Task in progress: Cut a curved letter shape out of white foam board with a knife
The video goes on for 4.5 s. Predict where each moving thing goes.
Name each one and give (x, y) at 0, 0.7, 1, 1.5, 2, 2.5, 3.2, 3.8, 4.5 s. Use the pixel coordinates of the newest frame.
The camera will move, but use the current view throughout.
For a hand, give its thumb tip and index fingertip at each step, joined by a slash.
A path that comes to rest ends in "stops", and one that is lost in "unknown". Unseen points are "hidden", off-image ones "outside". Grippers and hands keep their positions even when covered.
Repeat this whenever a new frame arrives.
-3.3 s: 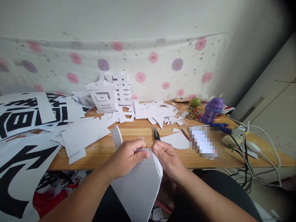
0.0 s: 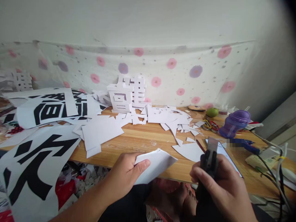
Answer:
white foam board piece with curved tail: (153, 166) (145, 140) (145, 138) (143, 138) (141, 136) (141, 136) (141, 135) (157, 172) (159, 152)
black utility knife: (208, 170) (163, 177) (161, 176) (160, 174) (162, 172) (165, 170) (189, 150) (202, 168) (204, 151)
left hand: (151, 160)/(155, 162) (147, 152)/(157, 143) (149, 151)/(157, 142) (147, 151)/(155, 142) (141, 149)/(154, 141) (138, 150)/(153, 143) (132, 151)/(152, 140) (150, 144)/(154, 141) (150, 134)/(149, 137)
right hand: (191, 166)/(195, 161) (162, 187)/(157, 166) (159, 185)/(156, 169) (158, 184)/(155, 170) (161, 180)/(159, 172) (166, 176)/(164, 165) (186, 154)/(184, 155) (190, 160)/(189, 156) (198, 139)/(196, 139)

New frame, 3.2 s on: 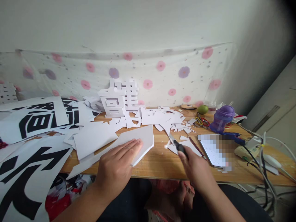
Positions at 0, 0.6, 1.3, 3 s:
white foam board piece with curved tail: (132, 138) (149, 173) (154, 153) (152, 155)
black utility knife: (180, 149) (191, 164) (195, 148) (156, 127)
left hand: (123, 155)/(142, 143) (139, 146)/(145, 143) (144, 136)/(143, 140) (133, 154)/(140, 151)
right hand: (178, 153)/(177, 154) (179, 158)/(180, 154) (188, 137)/(188, 138) (148, 126)/(151, 124)

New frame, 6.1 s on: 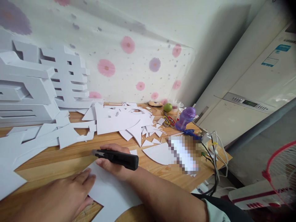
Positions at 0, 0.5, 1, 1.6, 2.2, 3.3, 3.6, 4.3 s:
white foam board piece with curved tail: hidden hidden (116, 197) (116, 206) (116, 210) (112, 207) (112, 207) (110, 203)
black utility knife: (117, 158) (117, 158) (122, 159) (126, 162) (124, 171) (124, 189) (128, 192) (133, 199)
right hand: (93, 163)/(98, 150) (93, 164)/(98, 149) (100, 163)/(102, 153) (103, 166)/(102, 159) (100, 172)/(99, 163) (103, 185)/(98, 174) (106, 187)/(100, 178) (111, 194)/(103, 182)

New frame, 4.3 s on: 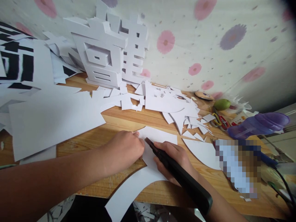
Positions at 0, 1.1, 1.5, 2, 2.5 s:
black utility knife: (179, 175) (193, 182) (198, 173) (202, 171) (208, 177)
left hand: (135, 147)/(137, 146) (136, 151)/(138, 145) (138, 152)/(137, 146) (141, 158)/(136, 146) (140, 157)/(134, 147)
right hand: (157, 158)/(153, 147) (167, 167)/(160, 156) (172, 165)/(162, 155) (174, 163)/(163, 156) (178, 166)/(167, 159)

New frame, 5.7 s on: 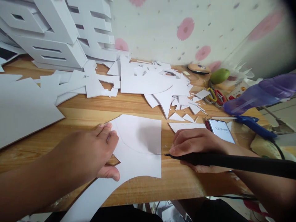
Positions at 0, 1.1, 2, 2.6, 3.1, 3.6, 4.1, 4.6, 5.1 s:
white foam board piece with curved tail: (134, 154) (125, 157) (134, 191) (136, 160) (140, 159) (142, 157) stops
black utility knife: (227, 162) hidden hidden outside (172, 213) (164, 202) (166, 213) outside outside
left hand: (118, 172)/(113, 143) (110, 163)/(107, 135) outside/(109, 208) (100, 172)/(120, 158) (124, 172)/(145, 139) (125, 173)/(145, 139) (125, 170)/(144, 138) stops
right hand: (197, 175)/(173, 158) (193, 206)/(174, 187) unknown

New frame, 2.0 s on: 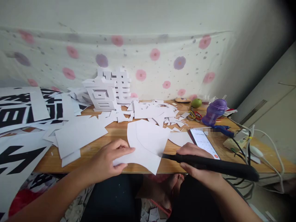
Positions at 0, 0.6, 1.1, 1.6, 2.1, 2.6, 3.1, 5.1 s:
white foam board piece with curved tail: (143, 147) (145, 149) (147, 151) (148, 151) (148, 151) (148, 151) (148, 150) (141, 156)
black utility knife: (208, 164) (186, 164) (159, 155) (156, 154) (157, 158) (161, 165) (166, 171) (167, 136)
left hand: (122, 159)/(135, 150) (127, 154)/(136, 148) (138, 159)/(149, 141) (139, 159)/(149, 142) (139, 159)/(149, 142) (139, 158)/(150, 141) (138, 158)/(150, 141) (128, 163)/(125, 136)
right hand: (179, 163)/(177, 156) (169, 159)/(173, 152) (153, 155)/(154, 149) (154, 156)/(152, 149) (154, 161)/(151, 151) (158, 169)/(155, 155) (164, 177)/(160, 160) (155, 146)/(158, 150)

